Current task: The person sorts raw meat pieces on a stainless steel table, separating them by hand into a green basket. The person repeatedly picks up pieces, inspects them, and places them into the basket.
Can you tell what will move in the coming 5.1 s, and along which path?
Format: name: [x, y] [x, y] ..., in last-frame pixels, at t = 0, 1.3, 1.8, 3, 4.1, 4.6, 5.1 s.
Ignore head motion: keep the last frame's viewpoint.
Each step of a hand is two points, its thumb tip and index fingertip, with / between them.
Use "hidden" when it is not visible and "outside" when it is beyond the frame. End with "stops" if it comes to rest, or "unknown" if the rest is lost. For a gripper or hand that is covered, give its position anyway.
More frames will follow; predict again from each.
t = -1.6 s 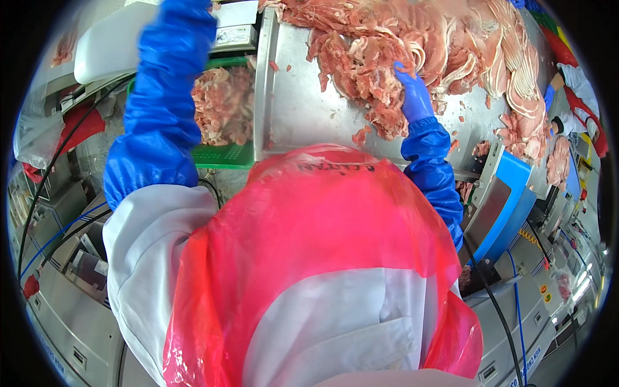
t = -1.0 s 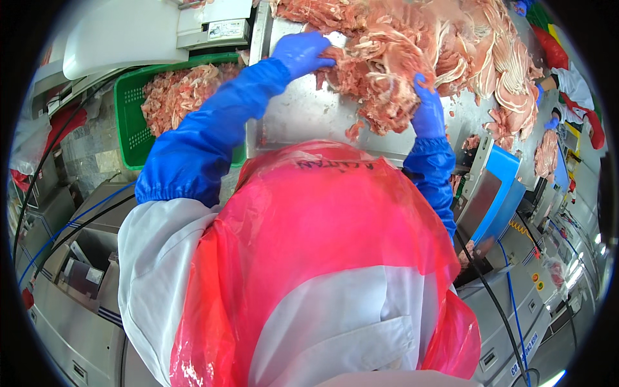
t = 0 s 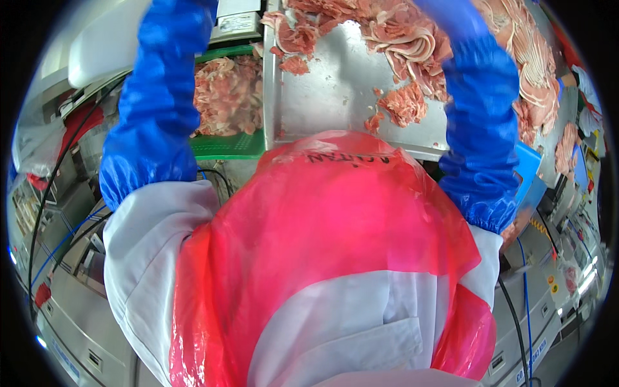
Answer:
small clump of meat scraps: [404, 104] [370, 61] outside hidden hidden hidden hidden
long red meat slices: hidden hidden hidden [351, 67] [349, 90] hidden hidden
right hand: outside [367, 64]/[371, 57] [371, 53]/[366, 47] [419, 51]/[418, 23] [356, 104]/[350, 61] [371, 29]/[381, 26] unknown

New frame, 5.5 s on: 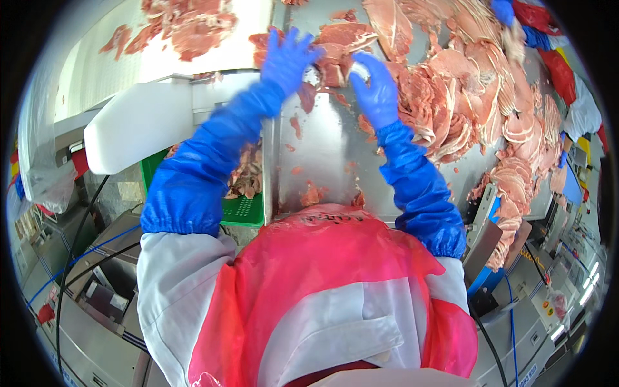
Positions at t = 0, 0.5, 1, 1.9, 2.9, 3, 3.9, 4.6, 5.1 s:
handful of red meat slices: [337, 50] [342, 42] [358, 123] hidden hidden hidden hidden hidden hidden
large bunch of meat slices: hidden [399, 102] [399, 102] [360, 140] [313, 70] [276, 67] hidden hidden hidden
folded bundle of meat slices: hidden hidden hidden hidden hidden hidden [382, 110] [357, 104] [349, 138]
left hand: [302, 64]/[317, 48] [348, 62]/[372, 60] [360, 91]/[355, 65] [397, 143]/[387, 132] [340, 82]/[339, 72] [259, 16]/[275, 3] [344, 99]/[334, 78] [366, 77]/[354, 63] [359, 111]/[356, 96]
right hand: [352, 73]/[357, 58] [411, 120]/[439, 104] [344, 132]/[355, 124] [410, 148]/[406, 132] [382, 74]/[389, 59] [407, 69]/[415, 62] [424, 122]/[423, 107] [345, 130]/[369, 93] [439, 110]/[446, 104]

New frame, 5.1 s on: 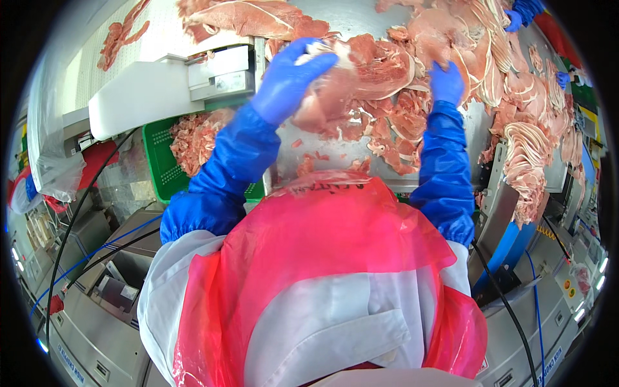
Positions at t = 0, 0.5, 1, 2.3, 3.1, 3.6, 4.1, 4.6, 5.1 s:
folded bundle of meat slices: [327, 85] [340, 56] [348, 68] [346, 83] hidden hidden hidden hidden hidden
stack of fat-rimmed meat slices: hidden hidden hidden hidden hidden [331, 113] [327, 94] [354, 89] [420, 74]
left hand: [330, 56]/[328, 46] [348, 45]/[341, 28] [357, 59]/[346, 56] [338, 88]/[327, 68] [366, 57]/[374, 23] [327, 98]/[333, 88] [340, 90]/[336, 70] [359, 106]/[362, 40] [336, 104]/[335, 69]
right hand: [429, 65]/[436, 58] [352, 72]/[358, 50] [356, 62]/[374, 49] [354, 79]/[369, 59] [429, 90]/[439, 79] [441, 121]/[430, 125] [343, 92]/[361, 54] [363, 50]/[369, 37] [436, 67]/[434, 46]

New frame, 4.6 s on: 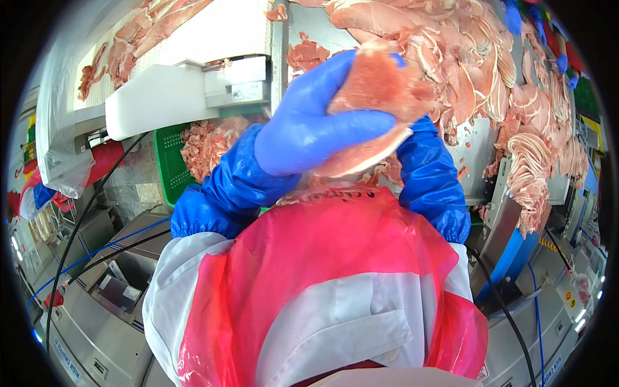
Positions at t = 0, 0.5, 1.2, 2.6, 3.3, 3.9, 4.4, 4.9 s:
stack of fat-rimmed meat slices: [372, 106] [436, 96] hidden hidden hidden hidden hidden hidden
small bunch of fatty meat: hidden hidden hidden hidden hidden [398, 92] [388, 105] [426, 136]
left hand: [385, 128]/[391, 65] [355, 119]/[356, 86] [232, 139]/[227, 118] [360, 71]/[348, 64] [386, 166]/[392, 138] [391, 94]/[388, 84] [377, 115]/[365, 104] [436, 130]/[428, 121]
right hand: [380, 66]/[387, 54] [451, 90]/[450, 69] [310, 159]/[300, 146] [438, 123]/[453, 116] [397, 148]/[420, 125] [411, 97]/[419, 82] [400, 133]/[425, 106] [403, 154]/[434, 118]

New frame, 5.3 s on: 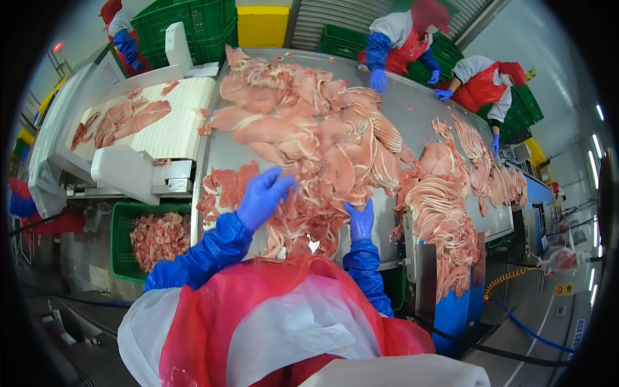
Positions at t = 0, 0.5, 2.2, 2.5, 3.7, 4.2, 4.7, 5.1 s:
long strip of meat slices: hidden [309, 190] [340, 187] [327, 179] hidden hidden hidden hidden
left hand: [290, 182]/[291, 179] [274, 175]/[289, 179] [278, 216]/[271, 205] [260, 225]/[251, 209] [214, 163]/[208, 153] [255, 226]/[249, 224] [193, 200]/[173, 183] [151, 169]/[153, 157]
right hand: [344, 202]/[360, 194] [320, 193]/[318, 176] [342, 148]/[363, 117] [345, 133]/[365, 108] [344, 225]/[351, 213] [310, 227]/[310, 221] [308, 215]/[309, 221] [305, 218]/[310, 217]

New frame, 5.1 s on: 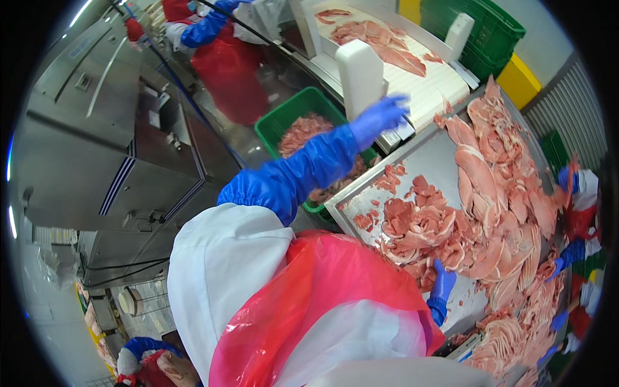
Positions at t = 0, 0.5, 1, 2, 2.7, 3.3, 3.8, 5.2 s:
handful of pink meat pieces: hidden hidden hidden [427, 177] [417, 196] hidden hidden hidden
left hand: [403, 108]/[407, 100] [421, 242]/[441, 224] [428, 233]/[439, 222] [425, 188]/[433, 166] [418, 200]/[424, 189] [484, 191]/[492, 177] [412, 252]/[425, 259] [431, 269]/[451, 234]
right hand: [436, 261]/[438, 264] [421, 246]/[431, 246] [434, 282]/[441, 292] [443, 258]/[455, 256] [412, 295]/[419, 294] [411, 297]/[419, 294] [408, 296]/[417, 295] [463, 251]/[449, 244]

